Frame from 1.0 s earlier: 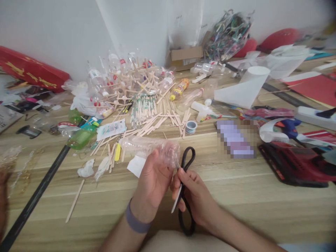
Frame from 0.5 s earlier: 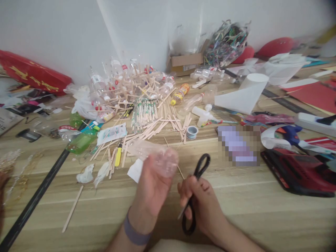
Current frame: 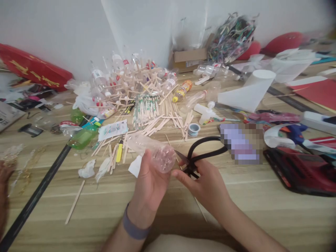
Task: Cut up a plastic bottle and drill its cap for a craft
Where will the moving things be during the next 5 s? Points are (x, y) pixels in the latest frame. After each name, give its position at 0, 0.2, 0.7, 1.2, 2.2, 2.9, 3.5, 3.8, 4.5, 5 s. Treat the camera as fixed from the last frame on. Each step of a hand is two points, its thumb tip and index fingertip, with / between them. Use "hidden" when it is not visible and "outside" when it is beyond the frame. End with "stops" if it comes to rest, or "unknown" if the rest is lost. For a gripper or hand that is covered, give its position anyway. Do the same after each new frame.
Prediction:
clear ribbed plastic bottle: (152, 151) (153, 151) (145, 151) (141, 151) (150, 154) (145, 160) (143, 143) (140, 152) stops
black-handled scissors: (192, 163) (192, 161) (201, 159) (203, 161) (210, 170) (209, 168) (209, 167) (222, 162) (234, 164) (211, 169)
white bottle cap: hidden hidden (163, 148) (163, 148) (163, 148) (163, 148) (163, 148) (171, 155) (194, 174) (194, 174)
left hand: (149, 149)/(161, 145) (153, 150)/(163, 147) (146, 153)/(154, 148) (148, 156)/(153, 152) (147, 156)/(155, 157) (150, 173)/(146, 164) (151, 153)/(147, 143) (162, 152)/(167, 150) (193, 178)/(198, 170) (194, 193)/(194, 191)
right hand: (171, 168)/(180, 166) (170, 163)/(180, 159) (190, 157)/(193, 166) (209, 160)/(195, 154) (208, 173)/(204, 156) (211, 171)/(207, 163) (201, 164)/(196, 153) (211, 159)/(203, 159) (221, 160)/(209, 160) (208, 172)/(215, 174)

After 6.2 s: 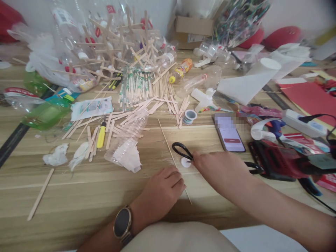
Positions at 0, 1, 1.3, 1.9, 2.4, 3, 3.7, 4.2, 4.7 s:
black-handled scissors: (194, 158) (192, 157) (191, 156) (203, 161) (211, 169) (191, 170) (189, 185) (183, 186) (186, 177)
white bottle cap: (185, 162) (185, 162) (185, 162) (187, 164) (186, 171) (170, 168) (167, 173) (166, 171) (167, 168)
left hand: (185, 185)/(182, 186) (190, 197)/(182, 198) (180, 174)/(177, 166) (188, 171)/(186, 161) (188, 174)/(185, 160) (165, 153)/(174, 160) (157, 153)/(171, 170) (158, 159)/(167, 171) (161, 157)/(165, 169)

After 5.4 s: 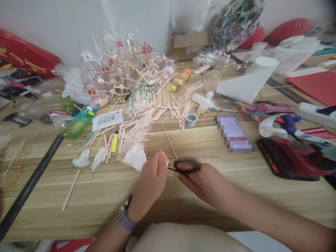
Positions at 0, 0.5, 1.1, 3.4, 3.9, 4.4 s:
black-handled scissors: (186, 170) (195, 175) (198, 148) (197, 141) stops
white bottle cap: (167, 164) (158, 161) (167, 162) (174, 151) (171, 136) hidden
red and black cordless drill: (303, 159) (303, 159) (303, 159) hidden hidden (247, 201)
left hand: (162, 155)/(167, 166) (154, 147)/(164, 160) (162, 146)/(168, 153) (166, 146)/(181, 151) (164, 132)/(179, 135) unknown
right hand: (178, 174)/(182, 185) (179, 166)/(187, 182) (193, 151)/(192, 148) unknown

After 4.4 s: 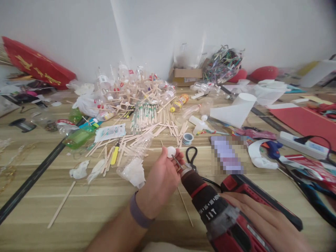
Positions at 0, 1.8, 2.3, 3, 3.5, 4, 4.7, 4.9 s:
white bottle cap: hidden (167, 152) (166, 145) (166, 134) (158, 130) (157, 133) (156, 135) (154, 137)
red and black cordless drill: (236, 220) (220, 222) (219, 222) (214, 204) (198, 196) (194, 196) (191, 198) (190, 201)
right hand: (241, 226)/(219, 198) (223, 229)/(205, 200) (222, 229)/(203, 202) (211, 198)/(195, 177) (195, 189)/(183, 171) (195, 187)/(182, 172) (197, 186)/(182, 177) (199, 190)/(180, 180)

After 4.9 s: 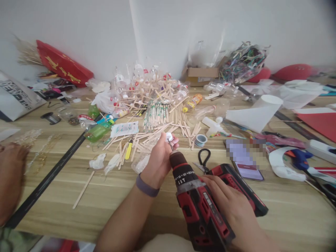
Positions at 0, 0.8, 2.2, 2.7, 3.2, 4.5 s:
white bottle cap: (169, 137) (167, 137) (165, 138) stops
red and black cordless drill: (208, 202) (207, 204) (207, 208) (208, 209) (207, 208) (206, 211)
left hand: (164, 132)/(172, 137) (161, 133)/(169, 138) (159, 134)/(168, 138) stops
right hand: (215, 193)/(196, 181) (207, 194)/(191, 183) (205, 198)/(192, 186) (207, 197)/(193, 186) (207, 196)/(194, 187) (205, 200)/(193, 188)

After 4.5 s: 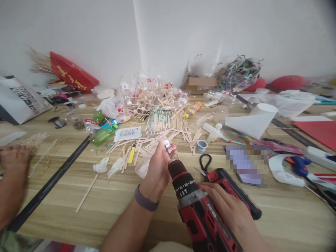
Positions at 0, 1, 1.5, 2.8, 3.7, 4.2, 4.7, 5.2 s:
red and black cordless drill: (209, 213) (208, 212) (209, 213) (212, 210) (212, 209) (217, 212) (223, 216) (219, 215)
left hand: (161, 139)/(170, 143) (160, 140)/(169, 143) (160, 140)/(170, 144) (162, 139)/(174, 146) (163, 140)/(174, 147) (168, 143)/(164, 136) (165, 140)/(174, 140) (165, 140)/(173, 147)
right hand: (208, 203)/(195, 191) (207, 200)/(194, 190) (208, 203)/(195, 190) (209, 196)/(198, 188) (209, 194)/(196, 185) unknown

